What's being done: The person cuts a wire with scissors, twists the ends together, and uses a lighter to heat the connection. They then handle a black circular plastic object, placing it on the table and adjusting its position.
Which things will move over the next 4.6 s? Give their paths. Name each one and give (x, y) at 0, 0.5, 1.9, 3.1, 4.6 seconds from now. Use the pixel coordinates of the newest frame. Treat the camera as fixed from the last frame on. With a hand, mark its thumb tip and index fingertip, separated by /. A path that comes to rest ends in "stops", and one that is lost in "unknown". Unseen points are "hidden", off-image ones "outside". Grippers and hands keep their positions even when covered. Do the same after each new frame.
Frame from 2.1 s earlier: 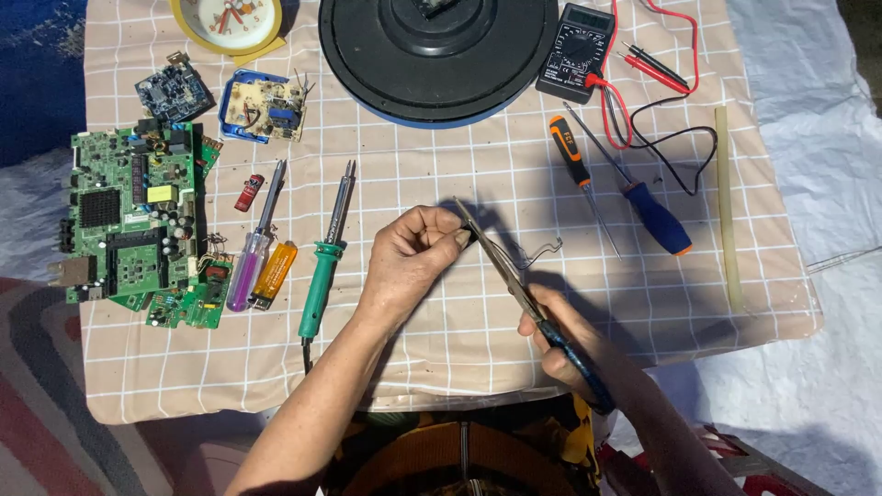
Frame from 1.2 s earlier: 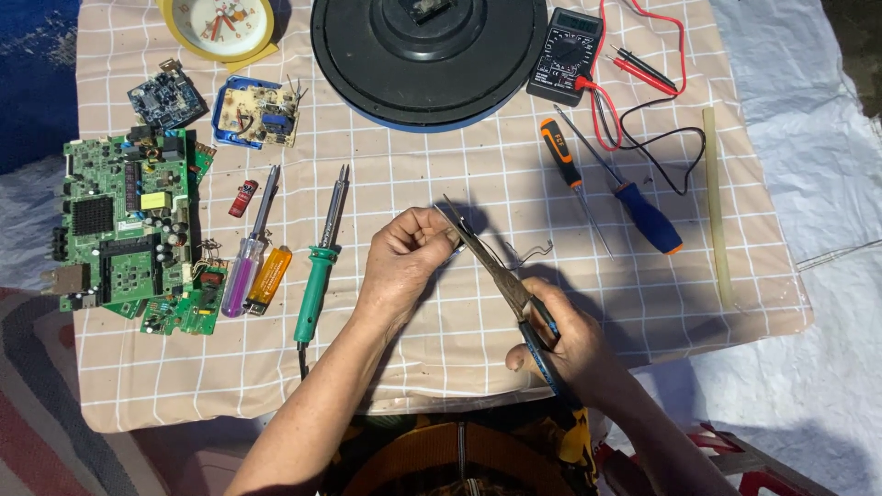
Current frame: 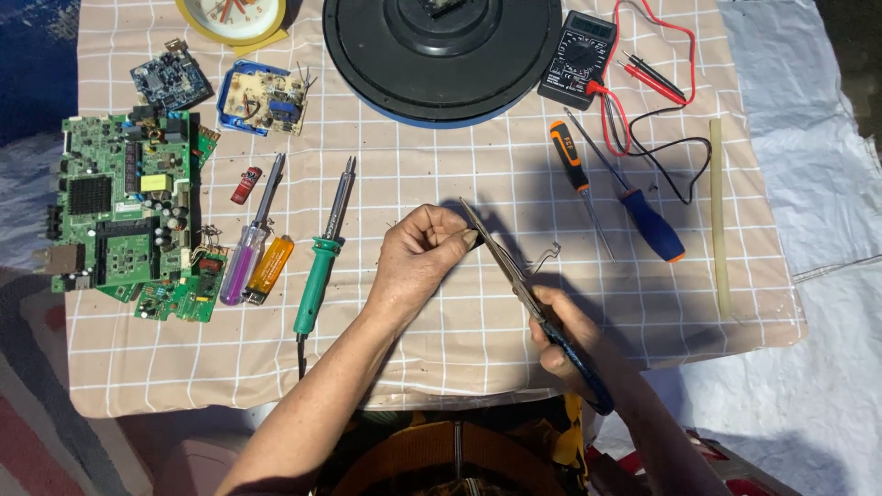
large metal scissors with dark handles: (529, 300) (530, 302) (536, 331) (561, 330) (450, 366)
thin white wire with taped end: (513, 259) (512, 261) (505, 280) (424, 159) (367, 220)
roll of black electrical tape: hidden hidden (444, 301) (441, 212) (414, 260)
left hand: (472, 238)/(462, 225) (466, 237)/(456, 224) (471, 279)/(480, 239) (420, 192)/(408, 171) (386, 231)/(390, 239)
right hand: (537, 352)/(534, 298) (537, 355)/(529, 301) (571, 358)/(538, 306) (607, 365)/(552, 335) (498, 387)/(438, 377)

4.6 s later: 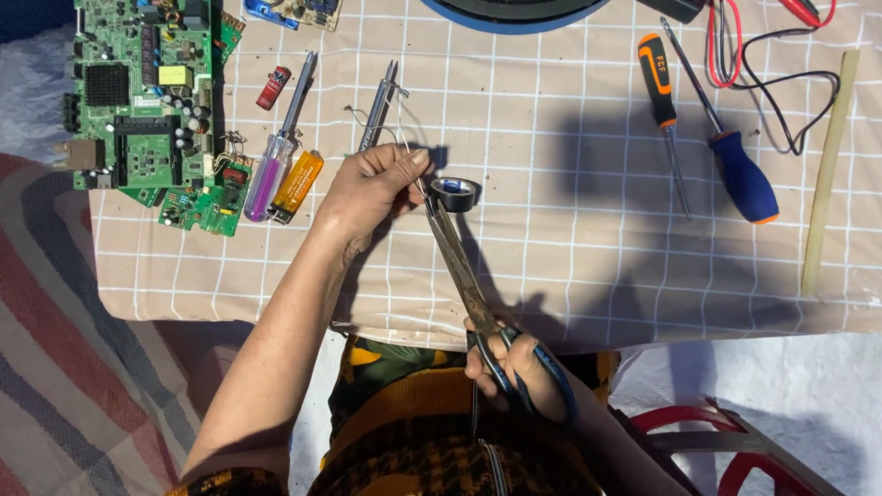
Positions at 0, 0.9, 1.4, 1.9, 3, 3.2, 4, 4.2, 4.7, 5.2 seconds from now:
large metal scissors with dark handles: (481, 316) (463, 280) (461, 276) (458, 276) (489, 322) (533, 231) (679, 237) stops
thin white wire with taped end: (404, 142) (405, 133) (403, 130) (403, 130) (383, 131) (370, 130) (398, 144) (435, 125) (454, 119) (475, 148)
roll of black electrical tape: (453, 194) (463, 192) (460, 187) (459, 186) (449, 189) (449, 189) (575, 172) (694, 169) (720, 172) (761, 178)
left hand: (424, 157)/(428, 168) (421, 155)/(427, 176) (419, 154)/(427, 176) (421, 152)/(428, 175) (400, 143)/(415, 164) (386, 138)/(404, 157) (415, 151)/(435, 165) (453, 125)/(467, 121) (482, 120)/(487, 106) (496, 157)/(510, 156)
right hand: (533, 345)/(465, 325) (528, 320)/(450, 307) (528, 323)/(451, 309) (526, 323)/(455, 305) (521, 326)/(495, 321) (576, 295)/(600, 246) (579, 181)/(575, 148) (705, 162)/(710, 139) (639, 169)/(649, 137) (523, 161)/(530, 142)

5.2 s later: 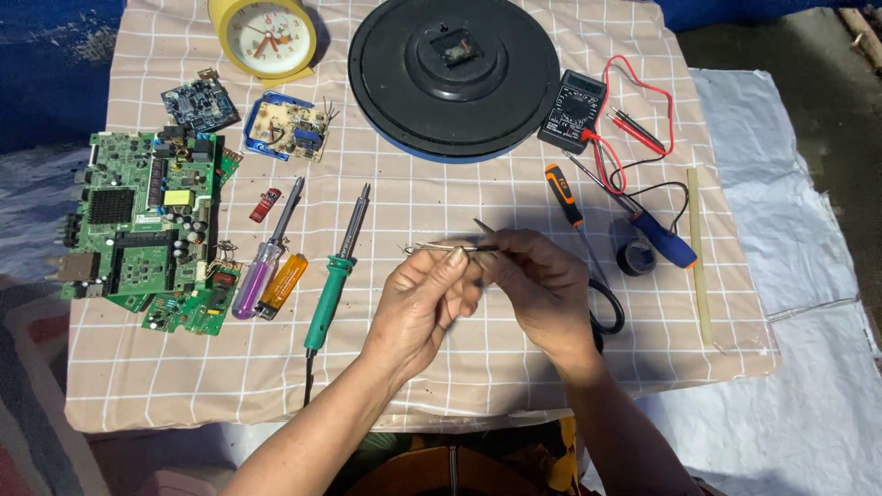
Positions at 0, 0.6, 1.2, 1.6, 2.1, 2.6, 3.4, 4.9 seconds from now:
thin white wire with taped end: (444, 248) (457, 261) (485, 294) (479, 297) (478, 329) (490, 316) (485, 315) (456, 289)
left hand: (460, 254)/(470, 252) (468, 262)/(474, 289) (487, 266)/(478, 226) (476, 266)/(471, 249) (454, 242)/(459, 237) (468, 262)/(471, 249) (452, 263)/(456, 259) (476, 265)/(472, 254)
right hand: (480, 256)/(483, 243) (484, 253)/(484, 242) (490, 259)/(488, 245) (478, 265)/(489, 251) (468, 262)/(465, 249) (472, 263)/(466, 266) (465, 263)/(461, 264) (481, 261)/(486, 238)

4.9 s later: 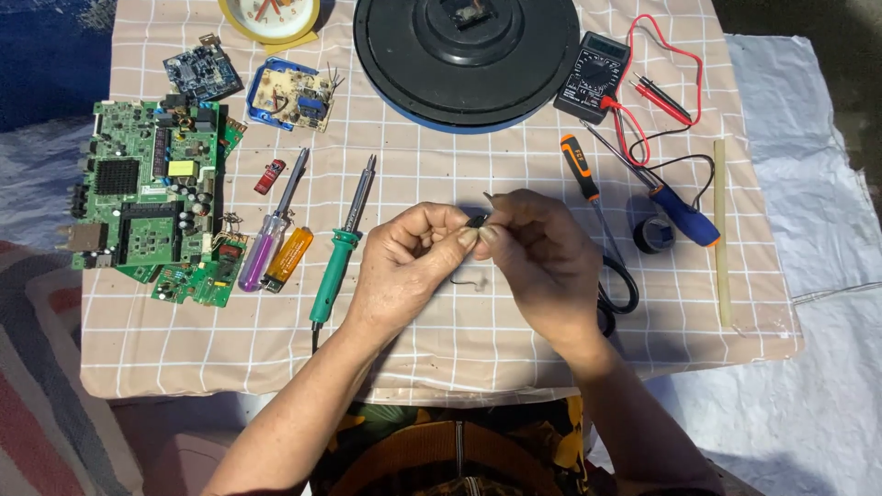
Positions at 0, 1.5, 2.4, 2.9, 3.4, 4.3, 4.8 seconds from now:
thin white wire with taped end: (462, 262) (467, 252) (431, 285) (465, 265) (472, 255) (467, 275) (467, 276)
left hand: (483, 237)/(478, 226) (476, 242)/(483, 238) (465, 252)/(471, 242) (477, 240)/(475, 230) (471, 252)/(468, 225) (478, 252)/(464, 228) (482, 253)/(472, 231)
right hand: (488, 233)/(494, 209) (483, 236)/(481, 235) (487, 248)/(479, 220) (490, 248)/(488, 227) (494, 237)/(490, 231) (485, 245)/(488, 241) (483, 248)/(484, 246)

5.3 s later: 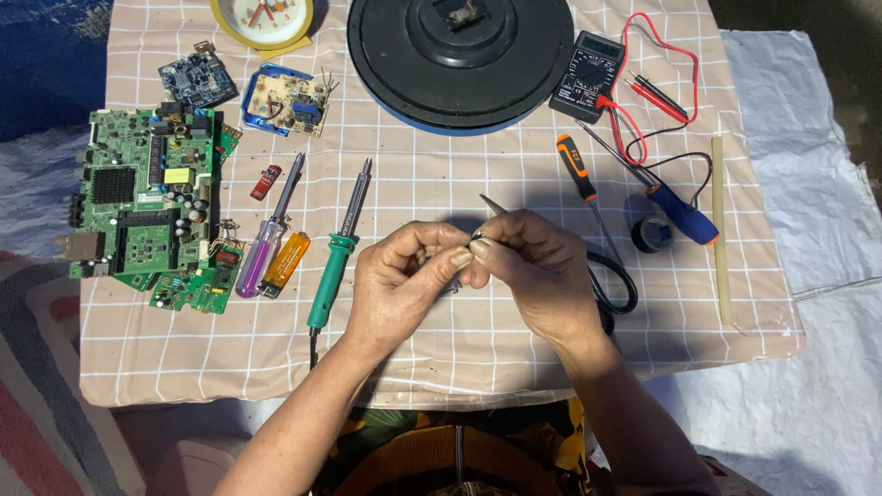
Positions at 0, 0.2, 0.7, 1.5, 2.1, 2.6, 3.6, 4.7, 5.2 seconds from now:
thin white wire with taped end: (459, 271) (440, 285) (432, 303) (448, 315) (435, 304) (458, 278) (476, 238) hidden (446, 148)
left hand: (479, 254)/(478, 238) (478, 251)/(478, 239) (469, 268)/(472, 262) (483, 262)/(484, 253) (470, 244)/(475, 244) (475, 243)/(486, 259) (475, 242)/(481, 262) (569, 137)/(578, 133) (516, 33)/(529, 64)
right hand: (472, 245)/(472, 243) (474, 253)/(472, 247) (484, 266)/(474, 247) (491, 251)/(487, 248) (484, 252)/(474, 227) (485, 242)/(481, 250) (487, 237)/(482, 227) outside outside

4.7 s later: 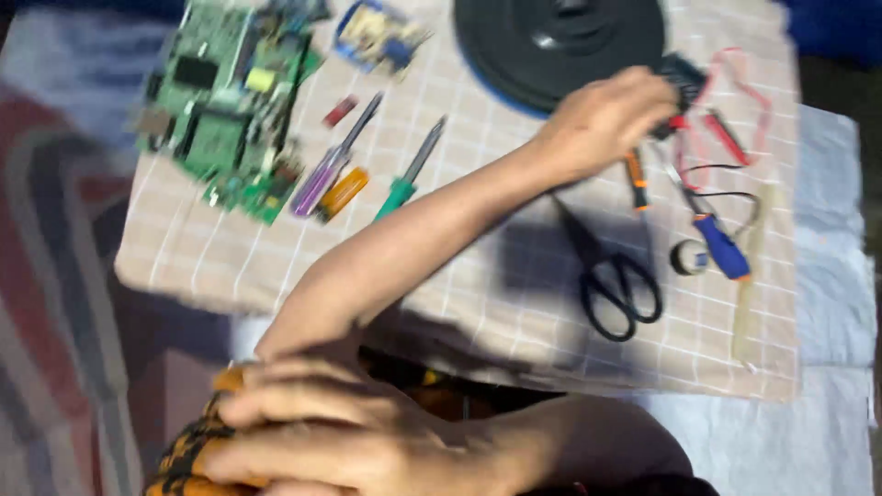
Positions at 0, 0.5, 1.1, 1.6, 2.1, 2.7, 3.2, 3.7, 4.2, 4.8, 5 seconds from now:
thin white wire with taped end: hidden (559, 91) (548, 48) outside (585, 25) outside outside outside outside outside (599, 5)
left hand: (668, 115)/(673, 116) outside/(664, 29) outside (657, 8)/outside outside outside outside outside outside outside outside
right hand: (266, 489)/(225, 458) outside outside outside outside outside outside outside/(559, 6) (582, 6)/(566, 10) outside outside

